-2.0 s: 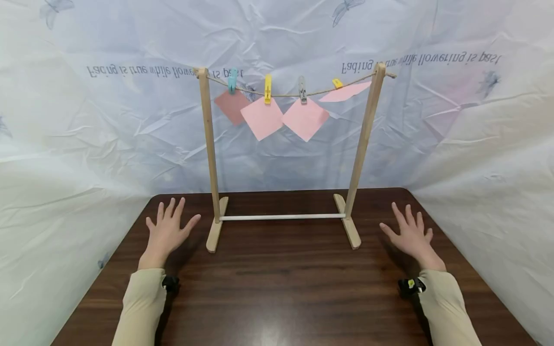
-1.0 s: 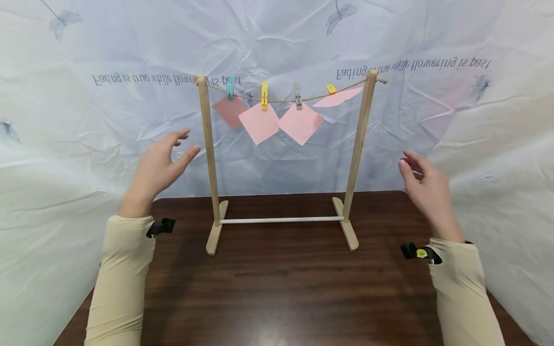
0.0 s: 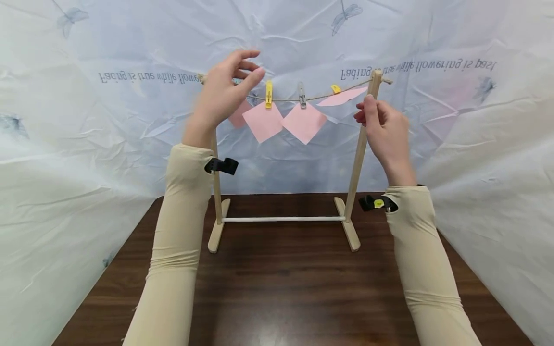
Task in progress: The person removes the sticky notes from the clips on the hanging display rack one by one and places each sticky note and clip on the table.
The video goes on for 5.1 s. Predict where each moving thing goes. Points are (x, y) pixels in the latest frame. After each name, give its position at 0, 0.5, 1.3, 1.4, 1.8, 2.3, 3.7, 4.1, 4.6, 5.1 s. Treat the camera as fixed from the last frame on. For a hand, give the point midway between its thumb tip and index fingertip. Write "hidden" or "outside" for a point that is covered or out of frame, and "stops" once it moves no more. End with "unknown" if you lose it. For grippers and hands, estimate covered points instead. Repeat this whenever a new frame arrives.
yellow clothespin: (336, 88) (336, 88) (336, 88) (336, 88) (336, 88) (338, 90) (338, 82) (337, 76) (335, 72) (316, 58)
pink sticky note: (342, 97) (340, 103) (342, 112) (342, 113) (342, 115) (342, 116) (345, 114) (347, 114) (349, 117) (361, 118)
left hand: (264, 60) (310, 59) (343, 66) (344, 65) (346, 66) (343, 70) (341, 67) (337, 61) (335, 57) (312, 41)
right hand: (364, 102) (348, 108) (346, 123) (346, 124) (346, 125) (347, 127) (350, 129) (352, 130) (354, 131) (365, 134)

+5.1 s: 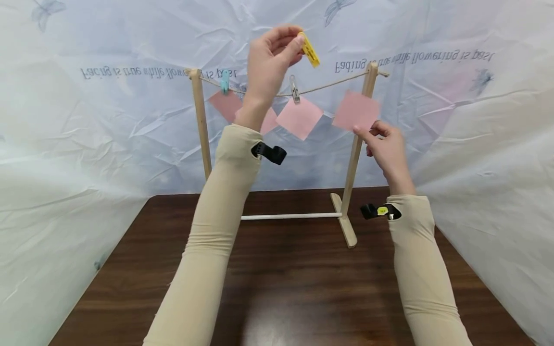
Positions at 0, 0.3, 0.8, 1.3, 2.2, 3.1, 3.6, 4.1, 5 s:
yellow clothespin: (309, 50) (255, 33) (168, 57) (147, 111) (162, 179) (177, 217) (185, 226) (190, 227) (191, 227)
pink sticky note: (357, 112) (365, 118) (371, 136) (384, 156) (374, 183) (352, 191) (348, 200) stops
left hand: (305, 32) (247, 15) (156, 40) (141, 97) (158, 171) (175, 213) (185, 222) (192, 222) (192, 222)
right hand: (361, 129) (371, 132) (386, 141) (402, 153) (395, 175) (369, 195) (365, 205) stops

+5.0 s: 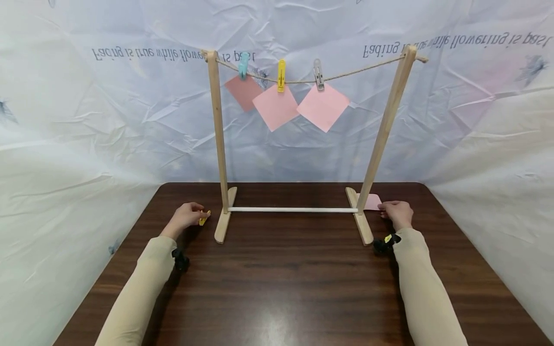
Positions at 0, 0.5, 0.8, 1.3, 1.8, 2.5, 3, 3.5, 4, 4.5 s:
left hand: (205, 212) (205, 212) (205, 212) (201, 208) (197, 192) (202, 145) (234, 125) (261, 100) (283, 81) (312, 64)
right hand: (385, 206) (385, 205) (385, 205) (390, 203) (406, 188) (400, 148) (381, 138) (355, 123) (334, 126) (330, 127)

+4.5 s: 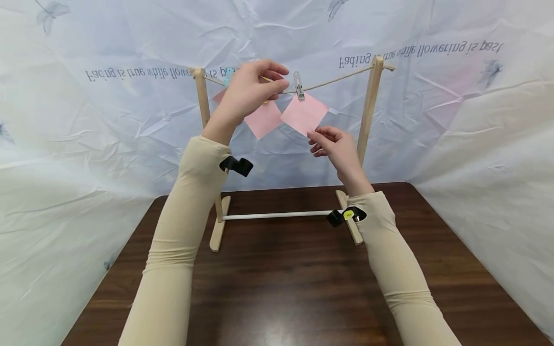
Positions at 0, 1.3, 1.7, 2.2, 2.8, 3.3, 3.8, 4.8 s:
gray clothespin: (299, 86) (298, 90) (299, 89) (299, 78) (300, 69) (277, 68) (216, 58) (162, 135)
pink sticky note: (304, 114) (306, 115) (308, 114) (312, 112) (315, 115) (332, 116) (363, 115) (402, 140)
left hand: (290, 76) (297, 71) (298, 72) (297, 61) (299, 51) (273, 51) (207, 43) (155, 126)
right hand: (311, 133) (316, 129) (317, 129) (320, 130) (326, 132) (341, 130) (372, 131) (420, 149)

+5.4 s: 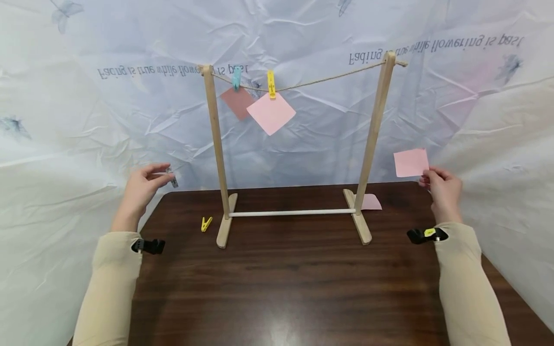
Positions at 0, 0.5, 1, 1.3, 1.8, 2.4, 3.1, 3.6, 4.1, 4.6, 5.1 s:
gray clothespin: (172, 179) (182, 210) (190, 231) (193, 239) (196, 244) stops
pink sticky note: (411, 162) (404, 178) (400, 192) (397, 194) (397, 196) (396, 197) (394, 199) stops
left hand: (170, 169) (185, 202) (193, 226) (194, 235) (197, 240) (198, 241) (198, 242) (198, 241) (199, 240) (196, 231) (184, 182)
right hand: (430, 168) (423, 184) (418, 198) (415, 201) (417, 203) (414, 204) (413, 206) (414, 207) (416, 206) (422, 193) (445, 147)

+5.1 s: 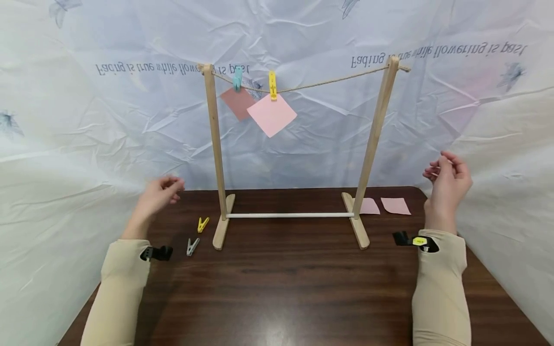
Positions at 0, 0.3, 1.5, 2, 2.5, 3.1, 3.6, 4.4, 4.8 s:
left hand: (182, 181) (173, 151) (257, 63) (271, 56) (270, 61) (272, 68) stops
right hand: (446, 153) (452, 144) (297, 127) (276, 129) (280, 131) (282, 130) stops

